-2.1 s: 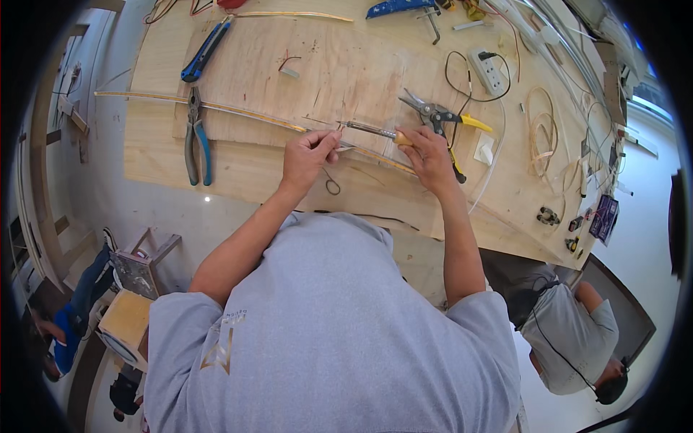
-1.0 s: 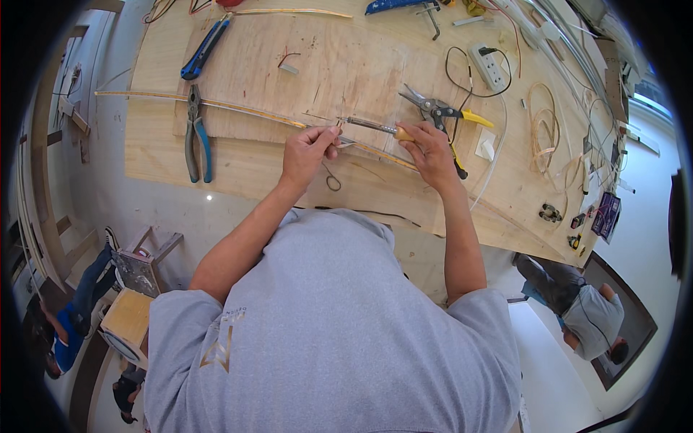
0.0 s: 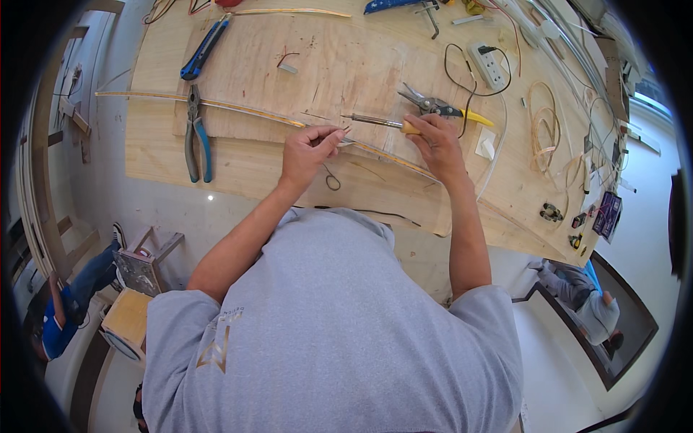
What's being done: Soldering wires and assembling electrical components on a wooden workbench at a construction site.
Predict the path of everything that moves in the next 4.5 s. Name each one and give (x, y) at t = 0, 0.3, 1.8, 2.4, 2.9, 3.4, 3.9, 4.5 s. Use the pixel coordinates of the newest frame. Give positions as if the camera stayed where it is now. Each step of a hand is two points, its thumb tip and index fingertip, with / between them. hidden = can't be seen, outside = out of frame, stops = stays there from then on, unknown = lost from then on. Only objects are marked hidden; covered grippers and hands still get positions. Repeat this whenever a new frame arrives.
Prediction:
small red and black wire connector: (342, 131) (329, 125) (331, 121) (335, 125) (337, 128) (342, 131) stops
right hand: (411, 135)/(409, 116) (409, 136)/(407, 116) (402, 135)/(400, 115) (408, 134)/(407, 115) (417, 126)/(413, 108) (422, 126)/(413, 107) (424, 126)/(414, 108) (428, 124)/(416, 107)

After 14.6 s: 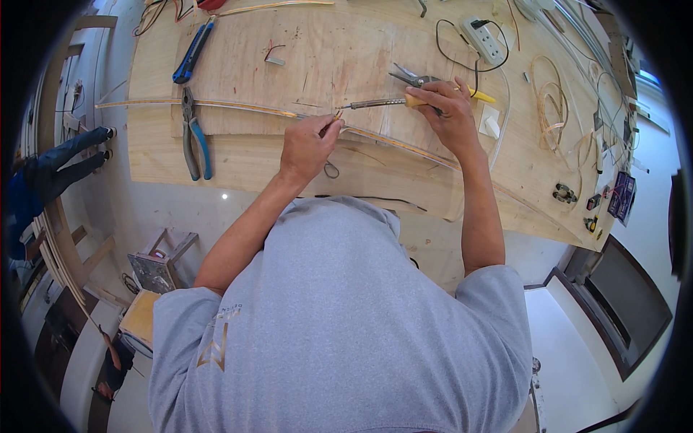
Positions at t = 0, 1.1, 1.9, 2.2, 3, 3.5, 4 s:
soldering iron with wooden handle: (397, 101) (398, 102) (400, 101) (401, 101) (402, 101) (414, 82) (406, 111)
small red and black wire connector: (336, 118) (338, 120) (340, 120) (340, 120) (339, 120) (333, 120) (319, 112)
left hand: (339, 120)/(333, 121) (341, 121)/(332, 125) (343, 121)/(335, 123) (343, 121)/(335, 123) (343, 122)/(334, 123) (338, 120)/(335, 115) (322, 108)/(328, 104)

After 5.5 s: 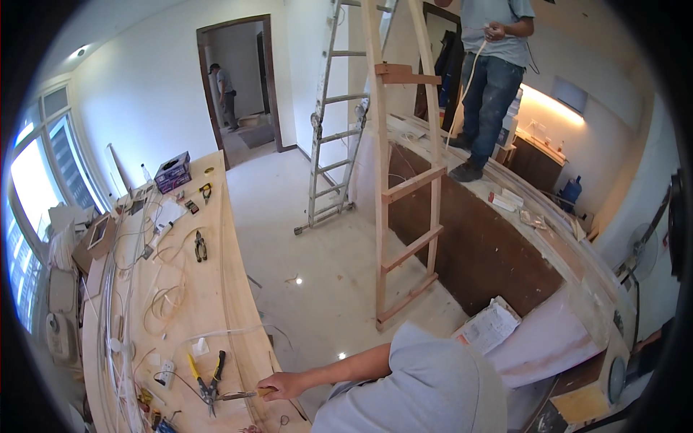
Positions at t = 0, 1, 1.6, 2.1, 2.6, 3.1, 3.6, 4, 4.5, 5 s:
soldering iron with wooden handle: (249, 394) (268, 368) (228, 400) (268, 378) hidden hidden hidden hidden (233, 354) (208, 401)
blue and black utility knife: outside outside outside (222, 390) (294, 5) hidden hidden hidden hidden hidden
left hand: (251, 431)/(248, 428) outside outside unknown
right hand: (267, 399)/(258, 389) (283, 381)/(277, 379) (245, 408)/(235, 405) (270, 391)/(260, 386) (247, 424)/(233, 420) (247, 389)/(234, 387) (246, 376)/(233, 373) (244, 397)/(232, 395) (242, 361)/(242, 361) (220, 408)/(213, 405)

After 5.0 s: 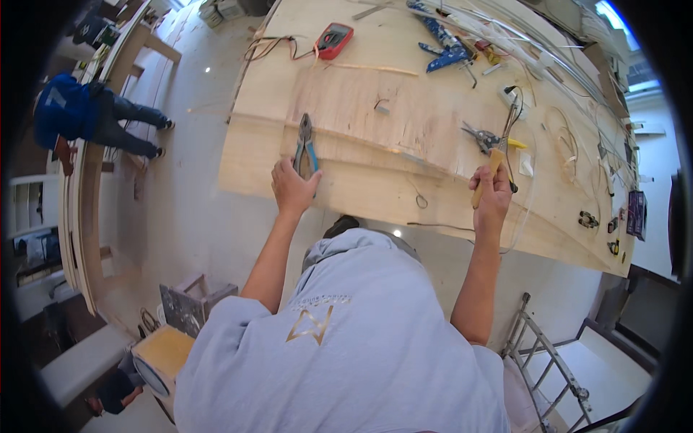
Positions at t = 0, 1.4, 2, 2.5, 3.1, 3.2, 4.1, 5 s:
soldering iron with wooden handle: (498, 154) (473, 166) (503, 200) (503, 144) (525, 125) (524, 123) hidden hidden
blue-handled pliers: (305, 146) (291, 157) (300, 153) (300, 153) (300, 153) (300, 153) hidden hidden
black and yellow-green pliers: (588, 220) (588, 220) (588, 220) (589, 223) (590, 206) (588, 204) hidden outside
left hand: (316, 168)/(293, 155) (289, 173)/(275, 160) (470, 231)/(481, 208) (490, 173)/(489, 174) (511, 148)/(510, 153) (509, 148)/(509, 153) (544, 186)/(534, 186) (513, 157)/(513, 138)
right hand: (486, 162)/(488, 151) (461, 183)/(469, 171) (492, 213)/(493, 196) (576, 214)/(580, 221) (585, 222)/(587, 220) (584, 219)/(586, 218) unknown

